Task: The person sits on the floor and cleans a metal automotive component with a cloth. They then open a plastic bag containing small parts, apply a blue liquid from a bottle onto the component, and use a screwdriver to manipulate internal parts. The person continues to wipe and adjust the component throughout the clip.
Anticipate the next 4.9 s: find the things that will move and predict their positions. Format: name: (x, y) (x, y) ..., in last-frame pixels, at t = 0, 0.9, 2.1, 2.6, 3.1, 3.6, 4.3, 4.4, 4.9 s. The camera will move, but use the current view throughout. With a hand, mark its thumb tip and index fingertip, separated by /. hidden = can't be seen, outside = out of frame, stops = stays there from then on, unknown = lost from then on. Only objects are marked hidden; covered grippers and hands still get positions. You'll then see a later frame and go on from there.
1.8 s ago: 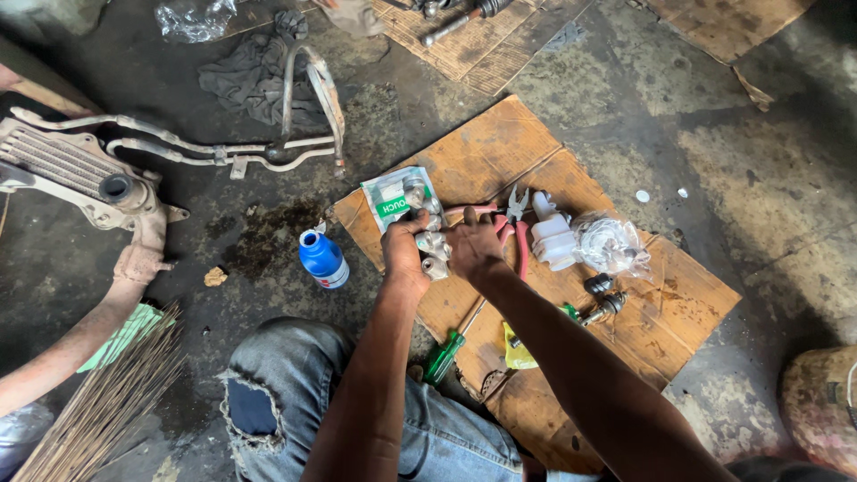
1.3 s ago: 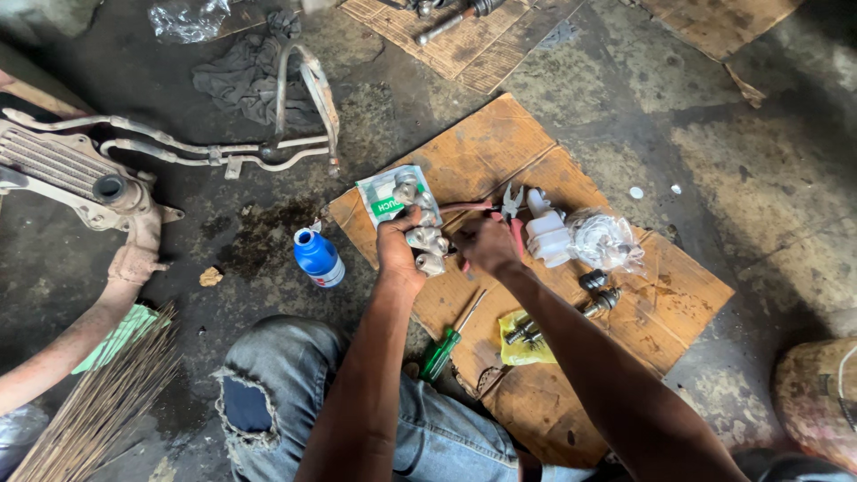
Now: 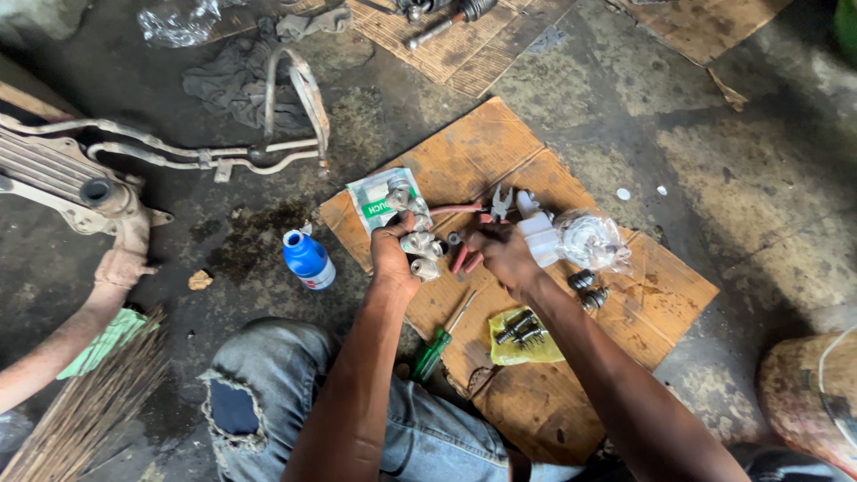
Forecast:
silver metal master cylinder body: (415, 233) (440, 241) (409, 231) (396, 231) (401, 233) stops
left hand: (410, 207)/(415, 224) (436, 223)/(447, 227) (408, 211)/(406, 214) (391, 210)/(387, 202) (395, 211)/(394, 209) stops
right hand: (468, 238)/(466, 235) (461, 278)/(464, 259) (509, 288)/(513, 278) (496, 270)/(501, 269) (452, 256)/(447, 240) (455, 255)/(455, 256) (454, 244)/(462, 244) (448, 242)/(457, 244) (446, 245)/(451, 241)

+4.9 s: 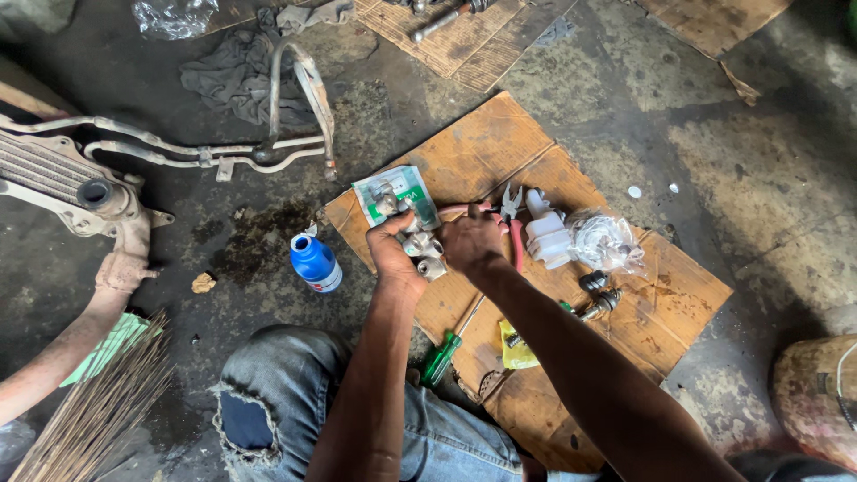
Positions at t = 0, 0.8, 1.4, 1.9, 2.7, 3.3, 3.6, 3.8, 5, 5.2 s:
silver metal master cylinder body: (411, 233) (412, 232) (411, 235) (412, 234) (432, 244) (447, 263) (451, 264) (448, 262) (460, 267) (460, 268)
left hand: (406, 210)/(405, 206) (408, 212)/(408, 212) (406, 215)/(408, 209) (405, 213)/(405, 204) (422, 214)/(426, 218) (444, 221)/(450, 238) (449, 218)/(463, 243) (445, 217)/(457, 228) (465, 234)/(467, 246) (466, 236)/(469, 248)
right hand: (453, 243)/(457, 239) (449, 251)/(441, 240) (451, 253)/(456, 233) (446, 239)/(455, 253) (460, 230)/(455, 224) (471, 258)/(461, 239) (477, 258)/(459, 240) (475, 261)/(461, 240) (632, 427)/(623, 417) (633, 426)/(628, 419)

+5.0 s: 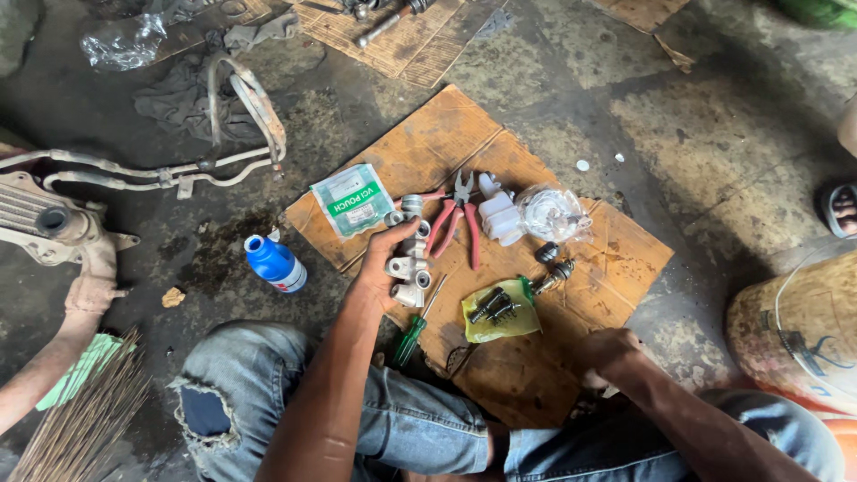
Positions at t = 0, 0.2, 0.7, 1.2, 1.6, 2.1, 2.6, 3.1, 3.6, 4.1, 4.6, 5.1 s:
silver metal master cylinder body: (412, 252) (413, 252) (410, 249) (409, 248) (411, 250) (410, 247) (412, 247) (415, 247) (414, 248) (422, 252) (434, 270) (430, 262)
white cloth with dark stripes: (601, 387) (599, 383) (606, 317) (570, 336) (581, 334) (582, 330) (576, 338) (577, 311) (570, 309) (579, 280) (466, 264) (460, 297)
left hand: (413, 220)/(418, 231) (414, 221)/(420, 233) (414, 218)/(415, 230) (411, 217)/(416, 228) (414, 218)/(418, 228) (413, 218)/(418, 228) (414, 217)/(420, 227) (416, 218)/(423, 228) (415, 218)/(422, 226) (423, 223)/(436, 234) (442, 235)/(453, 250) (441, 233)/(448, 248)
right hand: (598, 387)/(590, 379) (597, 385)/(594, 379) (633, 258)/(623, 261) (577, 315)/(571, 279) (573, 289)/(580, 290) (576, 281)/(578, 276) (566, 302)/(547, 292) (574, 276)/(576, 283) (576, 284)/(573, 288) (594, 244)/(586, 246) (462, 250)/(460, 227) (466, 248)/(457, 232)

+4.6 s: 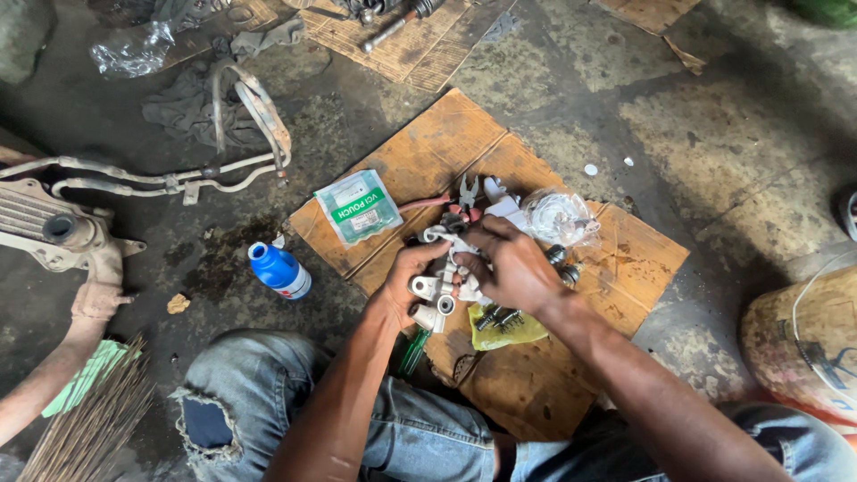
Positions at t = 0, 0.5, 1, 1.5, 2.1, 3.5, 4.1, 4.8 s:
silver metal master cylinder body: (438, 277) (433, 269) (426, 259) (412, 247) (411, 244) (412, 248) (418, 244) (417, 255)
white cloth with dark stripes: (470, 272) (464, 305) (463, 314) (449, 324) (444, 342) (575, 355) (496, 271) (450, 239)
left hand: (445, 241)/(457, 257) (445, 240)/(452, 255) (439, 226)/(447, 231) (426, 224)/(439, 200) (420, 216)/(424, 216) (426, 223)/(425, 223) (422, 209)/(432, 217) (423, 208)/(440, 223)
right hand: (467, 258)/(465, 234) (470, 255)/(461, 239) (466, 263)/(466, 252) (442, 287)/(440, 279) (451, 276)/(437, 271) (558, 337)/(554, 330) (499, 250)/(486, 235) (436, 234)/(434, 220)

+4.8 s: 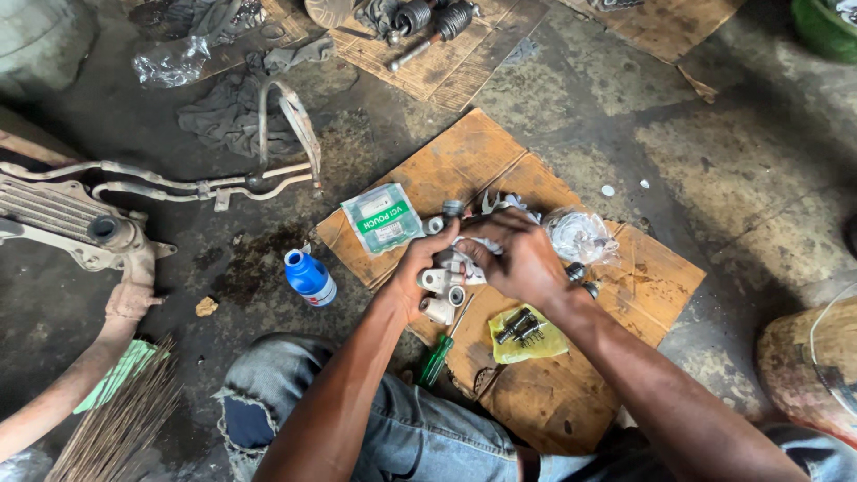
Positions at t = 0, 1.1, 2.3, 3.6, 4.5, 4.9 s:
silver metal master cylinder body: (445, 265) (433, 250) (436, 251) (453, 262) (463, 281) (475, 280)
white cloth with dark stripes: (479, 250) (484, 314) (500, 340) (637, 325) (643, 313) (643, 313)
small metal coil spring: hidden hidden hidden (525, 328) (539, 312) (546, 304)
left hand: (452, 220)/(467, 235) (438, 211)/(452, 227) (436, 214)/(444, 229) (455, 248)/(456, 251) (452, 305)/(441, 273) (466, 297)/(465, 265)
right hand: (466, 245)/(464, 232) (480, 262)/(473, 253) (483, 289)/(468, 286) (587, 310)/(584, 300) (551, 324)/(547, 314) (553, 308)/(543, 298)

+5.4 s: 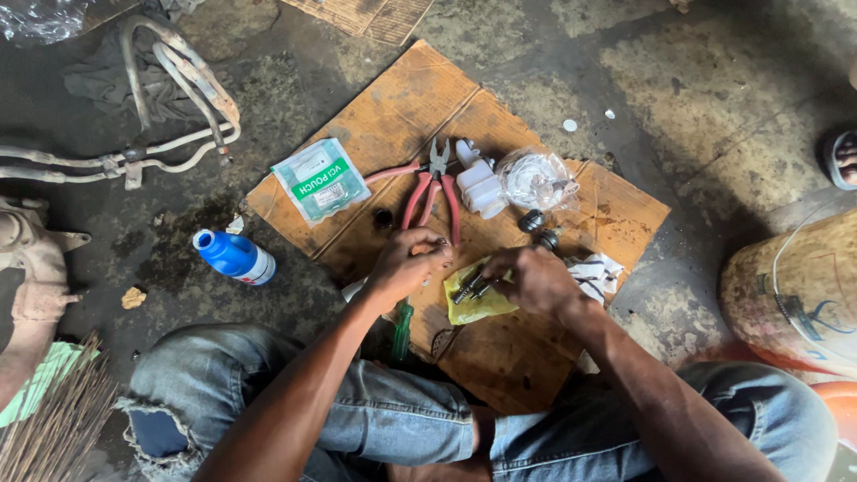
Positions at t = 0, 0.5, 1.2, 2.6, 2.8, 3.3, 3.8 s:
dark metal piston with seals: (471, 278) (480, 276) (483, 261) (475, 274) (480, 261) (482, 268) (478, 273)
small metal coil spring: (437, 246) (433, 260) (445, 261) (458, 273) (448, 256) (449, 269) (460, 274)
left hand: (448, 255)/(447, 251) (447, 273)/(443, 261) (447, 265)/(449, 266) (449, 274)/(456, 265) (455, 255)/(454, 238) (456, 264)/(454, 271) (452, 271)/(460, 267)
right hand: (493, 283)/(486, 273) (498, 297)/(483, 279) (487, 273)/(484, 261) (476, 269)/(478, 282) (483, 269)/(476, 270) (474, 277)/(468, 265) (477, 268)/(475, 276)

